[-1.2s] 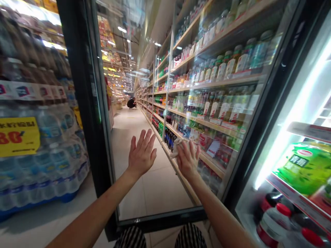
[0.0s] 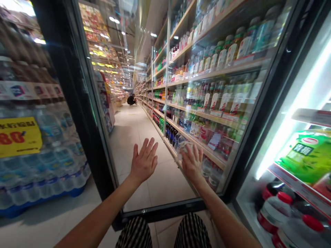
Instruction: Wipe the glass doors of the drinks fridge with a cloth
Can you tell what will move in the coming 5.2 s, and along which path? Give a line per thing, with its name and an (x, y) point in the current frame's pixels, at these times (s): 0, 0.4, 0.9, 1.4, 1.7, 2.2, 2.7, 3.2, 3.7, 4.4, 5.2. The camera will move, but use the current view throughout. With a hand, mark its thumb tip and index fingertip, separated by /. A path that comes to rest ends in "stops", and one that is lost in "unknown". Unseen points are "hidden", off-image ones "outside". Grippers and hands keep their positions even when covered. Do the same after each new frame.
crumpled white cloth: (186, 149) (196, 148) (197, 128) (149, 154) (173, 131) (212, 88) (243, 59) (210, 50) (193, 39) outside (163, 30)
left hand: (155, 155)/(159, 142) (156, 156)/(159, 143) (144, 162)/(143, 150) (133, 166)/(126, 152) (144, 155)/(139, 141) (168, 100)/(169, 75) (174, 88)/(175, 57) (182, 69)/(184, 35) (167, 41)/(165, 7) (124, 11)/outside (168, 44)/(167, 10)
right hand: (187, 155)/(183, 146) (191, 156)/(189, 147) (186, 145)/(186, 133) (157, 157)/(147, 150) (172, 143)/(165, 133) (209, 102)/(206, 88) (230, 72)/(233, 53) (214, 65)/(209, 49) (205, 48)/(198, 27) (187, 2)/outside (154, 64)/(153, 37)

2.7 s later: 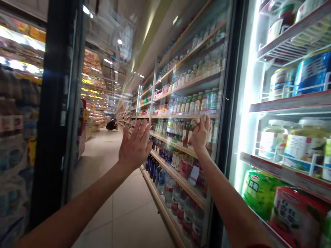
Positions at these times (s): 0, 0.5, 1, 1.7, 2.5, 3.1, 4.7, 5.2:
crumpled white cloth: (199, 123) (178, 116) (166, 109) (172, 81) (145, 107) (165, 108) (151, 118) (156, 142)
left hand: (152, 142)/(152, 124) (158, 129)/(159, 111) (148, 112)/(148, 96) (119, 98)/(115, 82) (148, 117)/(148, 101) (165, 111)/(168, 104) (158, 131)/(160, 122) (161, 151)/(166, 136)
right hand: (193, 130)/(193, 119) (182, 125)/(177, 115) (175, 115)/(169, 104) (162, 93)/(161, 82) (137, 124)/(138, 108) (186, 126)/(190, 115) (184, 151)/(187, 139) (163, 157)/(158, 143)

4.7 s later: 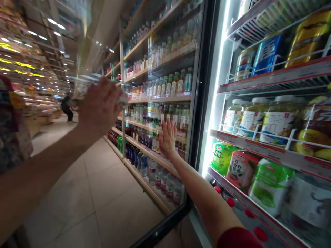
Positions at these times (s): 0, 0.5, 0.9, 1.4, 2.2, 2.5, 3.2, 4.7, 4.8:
crumpled white cloth: (115, 98) (127, 127) (120, 135) (146, 136) (159, 155) (145, 167) (145, 167) (135, 156) (134, 153)
left hand: (127, 114)/(129, 103) (134, 137)/(138, 120) (108, 146)/(91, 118) (106, 147)/(91, 123) (112, 176)/(106, 158) (113, 178)/(106, 162) (112, 182)/(106, 168) (65, 189)/(45, 176) (65, 188)/(47, 174)
right hand: (161, 134)/(163, 122) (136, 142)/(129, 128) (131, 141)/(124, 132) (146, 143)/(143, 133) (154, 163)/(154, 153) (148, 172)/(144, 162) (145, 174)/(142, 164) (136, 167)/(129, 159) (135, 166)/(128, 158)

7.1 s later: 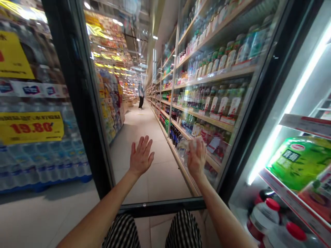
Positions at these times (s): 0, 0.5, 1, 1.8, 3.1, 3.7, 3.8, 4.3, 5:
crumpled white cloth: (192, 146) (192, 140) (181, 147) (159, 149) (146, 143) (164, 143) (164, 148) (136, 121) (163, 130)
left hand: (153, 152)/(152, 140) (155, 155)/(155, 143) (185, 153)/(189, 144) (156, 156)/(163, 147) (146, 149)/(154, 140) (159, 148)/(169, 139) (159, 150)/(170, 142) (144, 139)/(146, 126) (163, 144)/(159, 123)
right hand: (189, 152)/(189, 142) (187, 150)/(191, 140) (184, 158)/(197, 146) (179, 158)/(181, 145) unknown

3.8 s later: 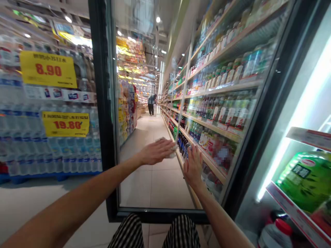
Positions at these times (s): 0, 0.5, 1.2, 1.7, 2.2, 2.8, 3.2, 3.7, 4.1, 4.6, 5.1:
crumpled white cloth: (168, 148) (147, 123) (169, 132) (217, 130) (208, 139) (188, 151) (184, 158) (221, 161) (221, 151) (213, 143) (193, 147)
left hand: (164, 150)/(174, 144) (152, 138)/(154, 127) (168, 144)/(165, 126) (156, 146)/(151, 131) (157, 146)/(151, 132) (157, 150)/(151, 137) (158, 158)/(153, 144) (159, 159)/(153, 146) (159, 159)/(153, 146) (158, 159)/(154, 146) (162, 153)/(160, 139)
right hand: (187, 159)/(189, 146) (187, 159)/(189, 146) (169, 148)/(165, 137) (207, 138)/(208, 126) (198, 147)/(199, 135) (193, 161)/(189, 150) (189, 167)/(182, 159) (207, 169)/(207, 159) (208, 163)/(209, 152) (207, 154)/(206, 144) (198, 153)/(192, 145)

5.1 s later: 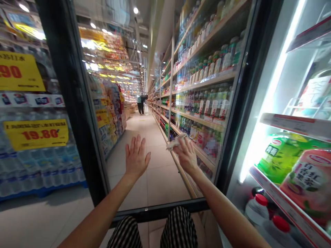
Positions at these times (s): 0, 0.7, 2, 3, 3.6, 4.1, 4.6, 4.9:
crumpled white cloth: (179, 142) (176, 133) (177, 111) (161, 103) (136, 96) (177, 120) (158, 107) (170, 127)
left hand: (149, 152)/(145, 138) (149, 152)/(144, 139) (148, 131)/(144, 116) (159, 118)/(158, 99) (147, 107)/(144, 95) (170, 118)/(177, 109) (158, 112)/(161, 101) (164, 126)/(173, 121)
right hand: (184, 147)/(178, 140) (186, 140)/(179, 132) (177, 122)/(170, 116) (165, 116)/(160, 103) (184, 125)/(186, 113) stops

